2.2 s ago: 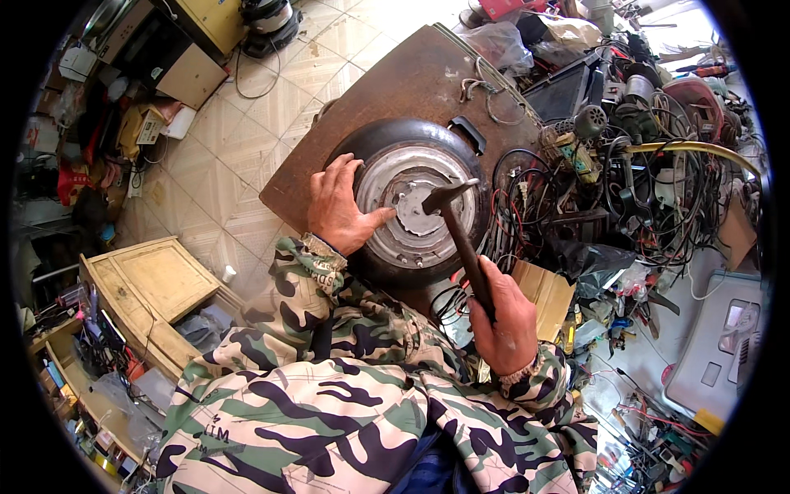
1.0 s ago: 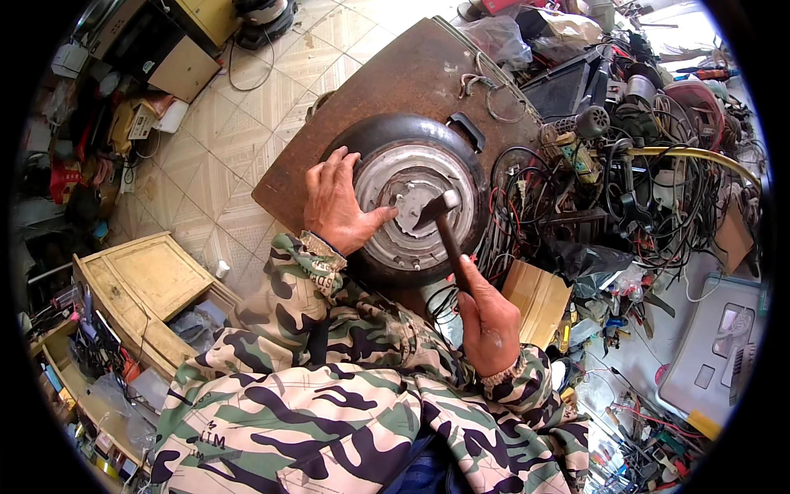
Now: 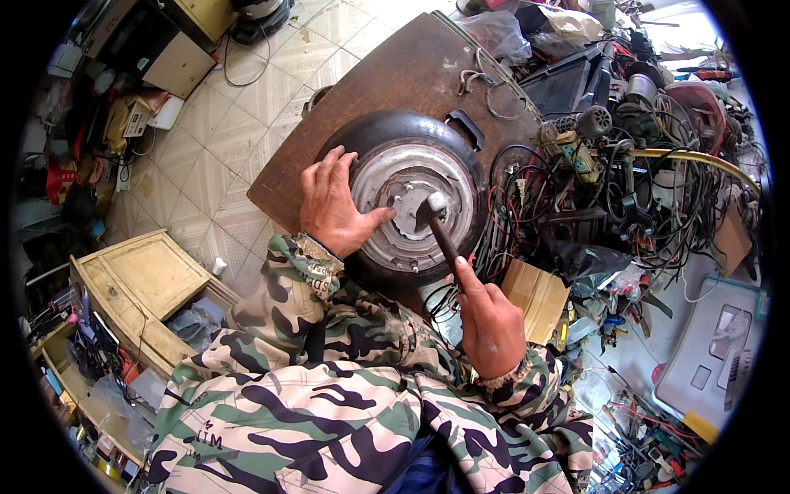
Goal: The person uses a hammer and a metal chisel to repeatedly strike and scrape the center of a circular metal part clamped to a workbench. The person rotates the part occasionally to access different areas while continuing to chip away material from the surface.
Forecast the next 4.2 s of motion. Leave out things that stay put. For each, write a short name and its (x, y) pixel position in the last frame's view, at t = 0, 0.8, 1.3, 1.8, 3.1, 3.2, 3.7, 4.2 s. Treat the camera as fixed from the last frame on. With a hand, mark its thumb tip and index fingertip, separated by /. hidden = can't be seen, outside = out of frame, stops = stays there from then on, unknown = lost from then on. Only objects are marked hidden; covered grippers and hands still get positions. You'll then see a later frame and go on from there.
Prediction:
hammer with dark wooden handle: (442, 238) (440, 246) (438, 252) (441, 268) (441, 279) (441, 278) (448, 289) (438, 284)
left hand: (387, 211)/(349, 151) (387, 212)/(350, 151) (385, 214)/(350, 152) (392, 225)/(378, 154) (393, 238)/(392, 169) (393, 239)/(393, 169) (398, 241)/(398, 173) (398, 242)/(401, 173)
right hand: (465, 305)/(460, 256) (455, 309)/(455, 265) (437, 313)/(456, 271) (425, 327)/(452, 292) (412, 330)/(448, 306) (410, 330)/(447, 306) (407, 329)/(442, 312) (399, 327)/(435, 311)

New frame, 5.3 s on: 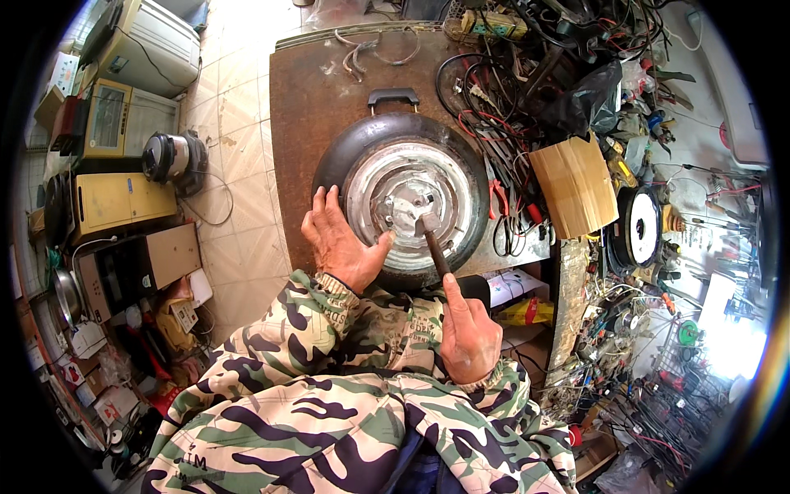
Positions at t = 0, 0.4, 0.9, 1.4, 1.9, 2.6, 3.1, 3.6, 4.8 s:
hammer with dark wooden handle: (434, 249) (437, 255) (427, 271) (431, 266) (427, 268) (421, 260) stops
right hand: (447, 314)/(448, 276) (453, 318)/(449, 284) (443, 319)/(438, 292) (446, 315)/(442, 287) (446, 317)/(442, 288) (448, 311)/(437, 279) stops

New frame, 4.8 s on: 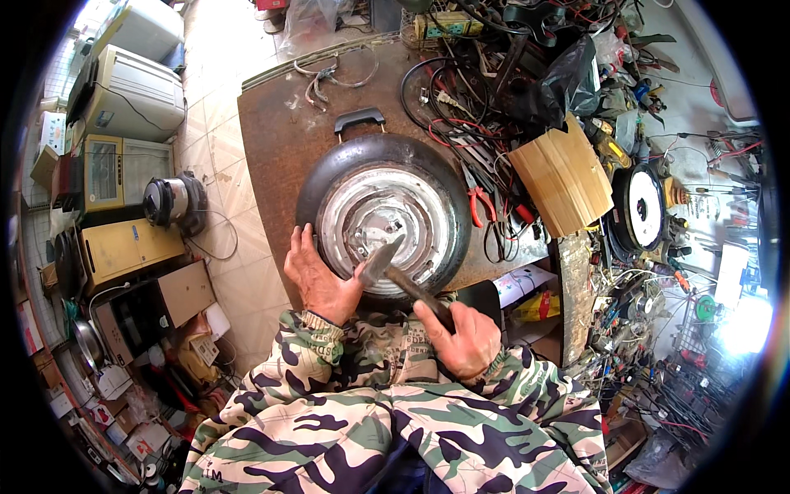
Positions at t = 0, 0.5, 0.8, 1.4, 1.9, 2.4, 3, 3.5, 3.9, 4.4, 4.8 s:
hammer with dark wooden handle: (402, 280) (412, 277) (410, 278) (449, 252) (444, 235) (446, 232) (430, 227) (442, 230) (437, 230) (431, 228) (438, 229)
right hand: (444, 324)/(418, 296) (445, 327)/(424, 298) (448, 327)/(424, 301) (457, 311)/(461, 274) (451, 293)/(459, 260) (451, 290)/(458, 258) (448, 285)/(448, 249) stops

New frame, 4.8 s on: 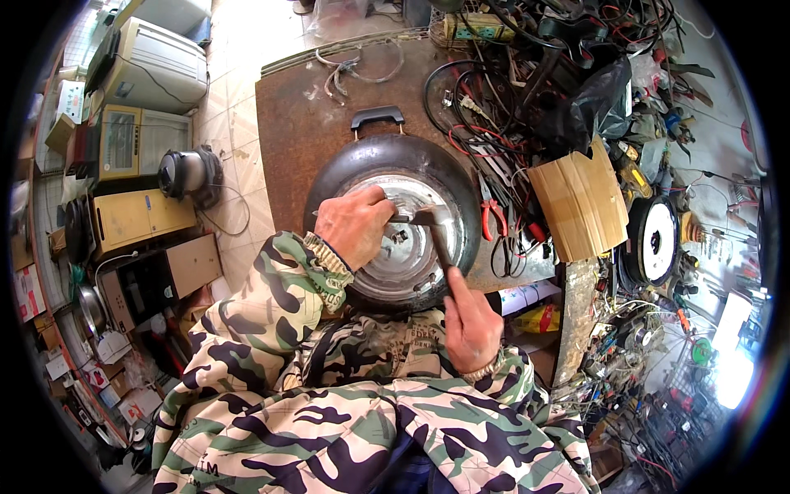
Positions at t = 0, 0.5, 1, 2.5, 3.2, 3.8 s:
hammer with dark wooden handle: (439, 242) (437, 267) (419, 281) (418, 259) (475, 254) (414, 234)
left hand: (374, 223)/(381, 212) (369, 228)/(380, 215) (369, 230)/(381, 214) (366, 228)/(379, 214) (339, 262)/(323, 245) (370, 254)/(362, 226)
right hand: (446, 302)/(452, 269) (452, 314)/(446, 290) (449, 314)/(434, 295) (455, 304)/(439, 277) (476, 311)/(484, 282) (433, 294)/(420, 259)

